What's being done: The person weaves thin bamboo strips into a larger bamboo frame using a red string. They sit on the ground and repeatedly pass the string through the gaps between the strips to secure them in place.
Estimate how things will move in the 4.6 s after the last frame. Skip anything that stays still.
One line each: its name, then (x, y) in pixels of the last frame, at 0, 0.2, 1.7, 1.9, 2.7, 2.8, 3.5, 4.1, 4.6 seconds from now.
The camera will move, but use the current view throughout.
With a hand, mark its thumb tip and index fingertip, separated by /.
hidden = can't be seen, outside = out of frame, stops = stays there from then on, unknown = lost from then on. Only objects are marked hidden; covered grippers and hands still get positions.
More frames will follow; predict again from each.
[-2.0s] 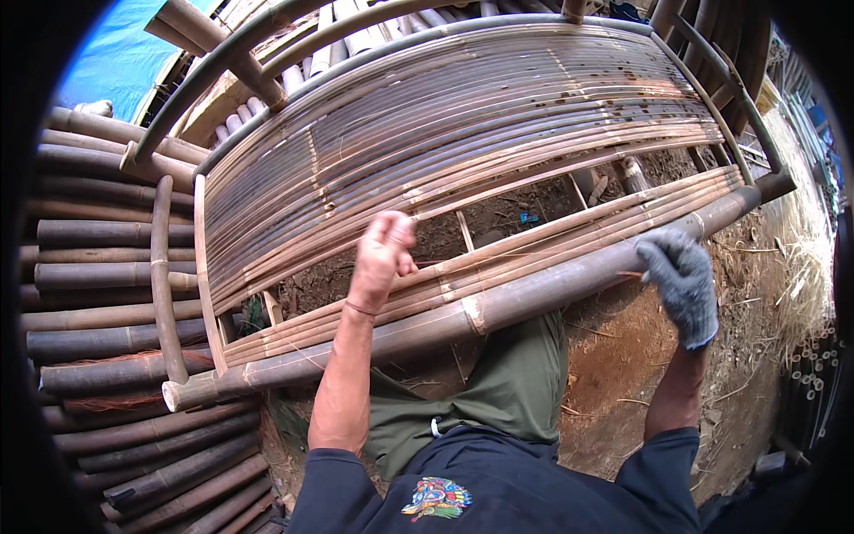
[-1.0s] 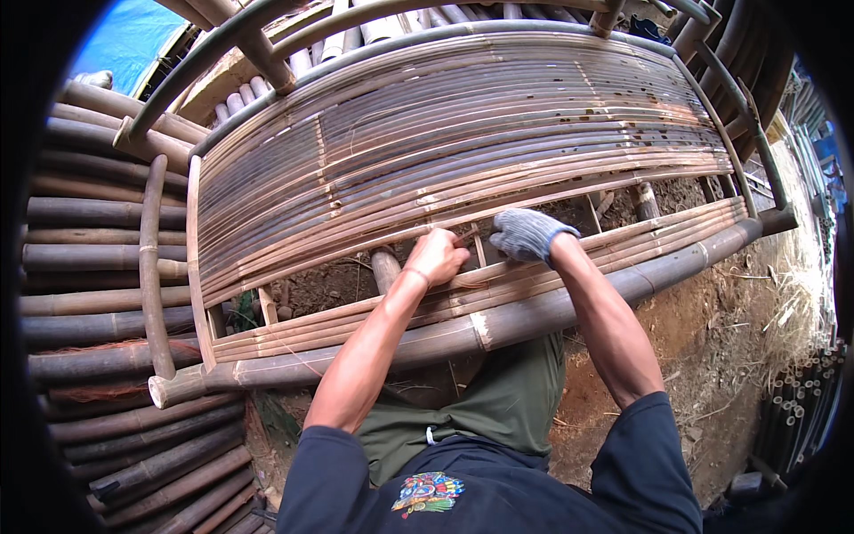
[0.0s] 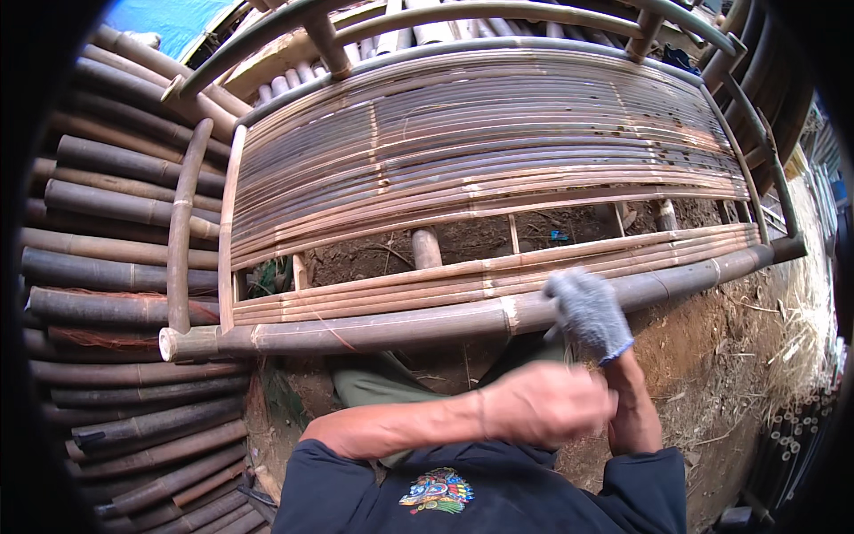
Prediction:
thin red string: (568, 344) (539, 352) (518, 371) (569, 357) (545, 255) (543, 255) (705, 328) (579, 319) (579, 319)
thin red string: hidden hidden hidden hidden hidden hidden hidden (669, 345) (706, 268)
left hand: (577, 402)/(591, 387) (505, 249)/(494, 239) (612, 269)/(631, 251) (638, 272)/(640, 267) (597, 247)/(592, 246) (596, 246)/(589, 245) (655, 257)/(659, 234) (668, 446)/(679, 432) (625, 263)/(590, 242)
right hand: (552, 305)/(554, 294) (607, 256)/(604, 266) (600, 349)/(588, 364) (643, 386)/(651, 394) (600, 245)/(600, 246) (600, 249)/(600, 250) (788, 367)/(785, 362) (641, 249)/(636, 267) (731, 170)/(724, 194)

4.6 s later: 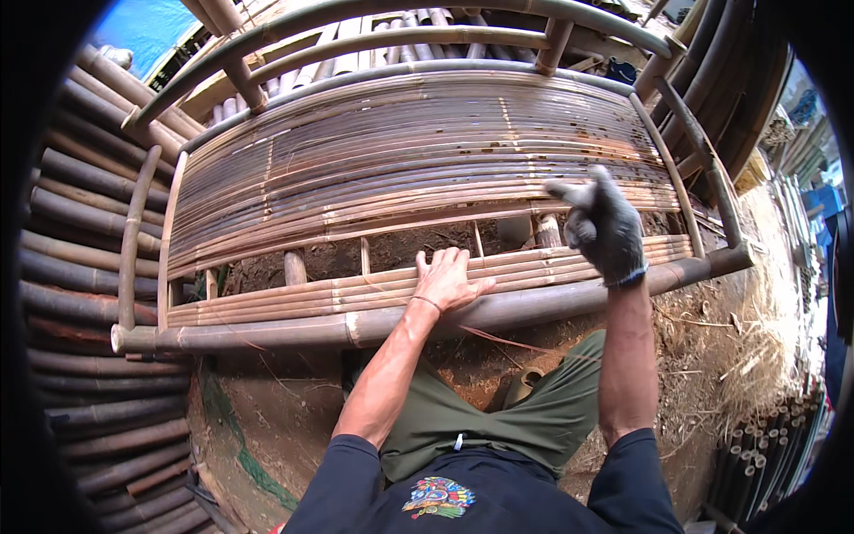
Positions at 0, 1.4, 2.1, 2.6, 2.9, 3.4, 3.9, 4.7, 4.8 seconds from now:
thin red string: (567, 287) (605, 319) (666, 305) (608, 236) (615, 223) (668, 252) (621, 272) (621, 258) (613, 264)
left hand: (495, 282)/(465, 261) (585, 265)/(589, 243) (661, 292)/(672, 282) (605, 244)/(599, 242) (618, 234)/(613, 237) (640, 238)/(631, 240) (627, 249)/(616, 255) (627, 253)/(611, 252) (621, 254)/(600, 241)
right hand: (607, 173)/(592, 201) (665, 351)/(638, 332) (674, 319)/(669, 320) (625, 243)/(623, 245) (684, 213)/(675, 209) (705, 272)/(696, 279) (682, 292)/(695, 276) (665, 225)/(662, 218) (664, 240)/(670, 233)

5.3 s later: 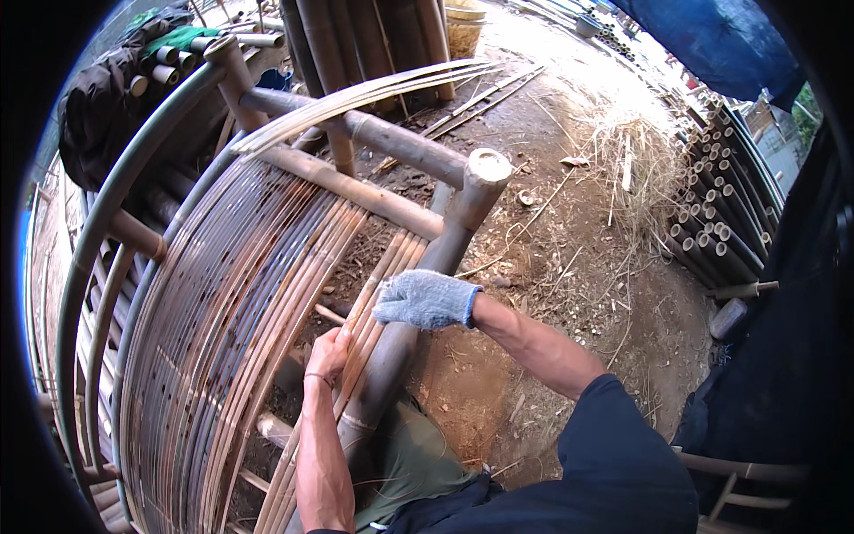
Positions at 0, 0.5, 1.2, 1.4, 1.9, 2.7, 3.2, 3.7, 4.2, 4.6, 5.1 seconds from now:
thin red string: (363, 322) (389, 341) hidden hidden hidden (401, 318) (325, 320) (323, 322) (332, 322) (459, 306) (413, 328)
thin bamboo strip: (242, 461) (242, 461) (241, 456) (241, 459) (245, 455) (274, 455) (266, 484) stops
left hand: (347, 330)/(350, 334) (345, 331)/(346, 336) (287, 385)/(274, 370) (266, 389)/(264, 380) (279, 389)/(277, 390) (335, 365)/(313, 331) (302, 341)/(307, 335) (326, 324)/(325, 329) (328, 318)/(330, 321) (330, 331)/(331, 338) (340, 325)/(339, 339)
right hand: (378, 315)/(388, 317) (437, 359)/(444, 355) (428, 299)/(429, 295) (353, 280)/(356, 272) (332, 279)/(334, 269) (484, 322)/(473, 313) (398, 214)/(398, 215) (334, 318)/(333, 316) (342, 332)/(342, 324) (613, 271)/(605, 289) (581, 273)/(591, 249)

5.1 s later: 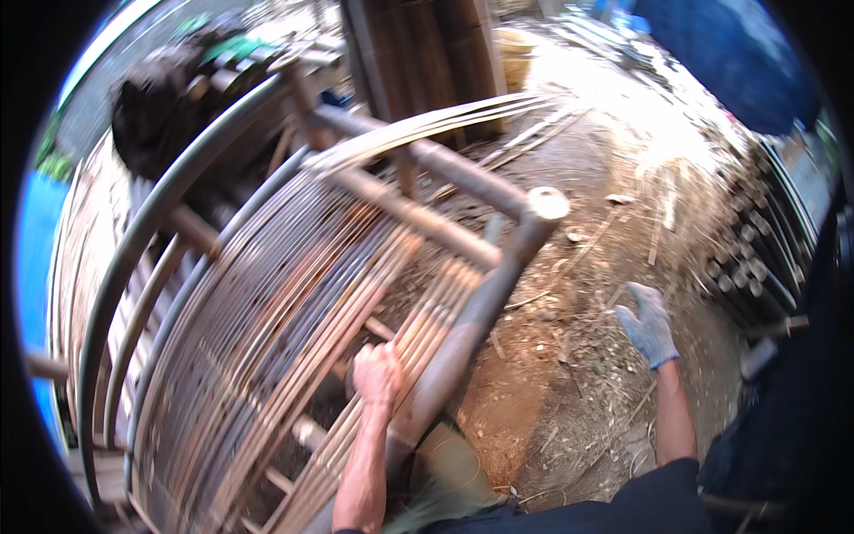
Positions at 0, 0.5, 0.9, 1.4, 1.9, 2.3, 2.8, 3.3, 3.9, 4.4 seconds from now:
thin red string: (463, 353) (426, 366) (415, 340) (414, 329) (436, 328) (400, 321) (408, 387) (491, 325) hidden hidden
left hand: (390, 345)/(387, 357) (395, 344)/(394, 353) (396, 344)/(394, 352) (396, 344)/(394, 353) (399, 341)/(395, 346) (398, 343)/(399, 348) (390, 345)/(389, 350) (360, 406)/(358, 379) (321, 506)/(328, 500) (390, 524)/(389, 521)
right hand: (624, 310)/(634, 287) (478, 350)/(479, 322) (431, 340)/(437, 330) (418, 294)/(427, 297) (470, 327)/(475, 321) (433, 276)/(436, 272) (432, 399)/(428, 393) (535, 329)/(531, 337) (367, 512)/(352, 482) outside/(368, 502)

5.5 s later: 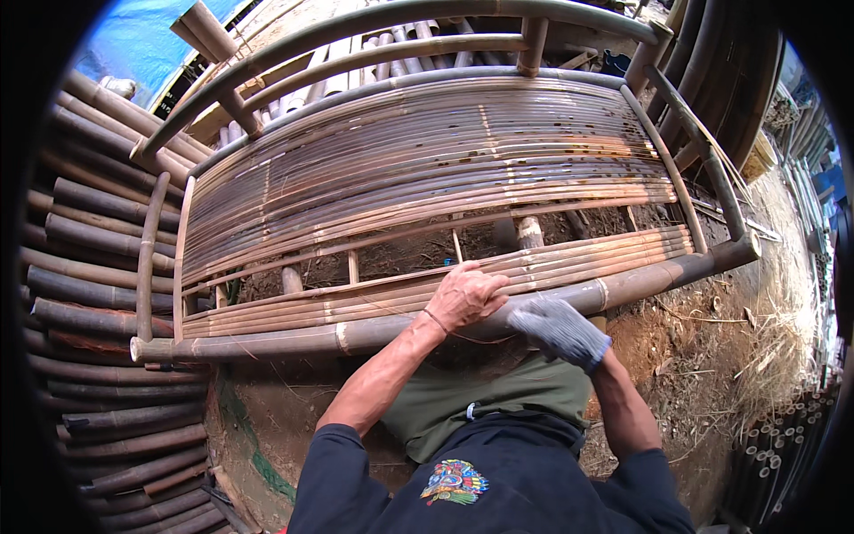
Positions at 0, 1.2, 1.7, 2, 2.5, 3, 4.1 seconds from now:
thin red string: (480, 339) (470, 274) (521, 311) (521, 311) (521, 311) (476, 275) (493, 294)
thin bamboo strip: (400, 278) (375, 291) (384, 287) (385, 286) (391, 284) (389, 285) (384, 280)
left hand: (489, 288)/(498, 274) (460, 264)/(455, 266) (446, 269)/(441, 273) (450, 271)/(444, 272) (455, 268)/(450, 274) stops
right hand: (522, 327)/(521, 320) (506, 320)/(508, 312) (592, 293)/(598, 276) (526, 231)/(533, 234) (625, 230)/(634, 224) (485, 309)/(493, 310) (529, 347)/(527, 342)

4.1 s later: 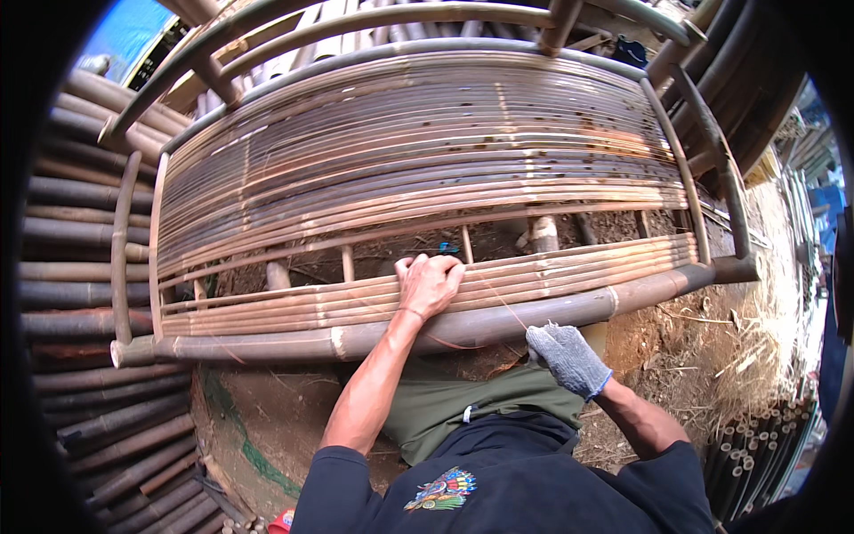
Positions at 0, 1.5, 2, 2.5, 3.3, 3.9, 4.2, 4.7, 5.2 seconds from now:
thin red string: hidden hidden (405, 318) (427, 387) (496, 343) (366, 254) (346, 259) (439, 354) (376, 370)
thin red string: (504, 304) (571, 321) (558, 326) hidden hidden hidden hidden hidden hidden
left hand: (461, 268)/(458, 269) (396, 269)/(423, 241) (389, 327)/(392, 319) (400, 366)/(386, 358) (374, 347)/(351, 336) (357, 273)/(360, 270) (344, 277)/(344, 277) (339, 270)/(332, 274) (351, 280)/(349, 286)
right hand: (535, 356)/(533, 350) (662, 353)/(662, 356) (415, 363)/(430, 315) (548, 418)/(515, 438) (547, 332)/(540, 346) (388, 271)/(393, 271) (362, 284)/(361, 255) (508, 450)/(527, 447) (406, 333)/(421, 314)

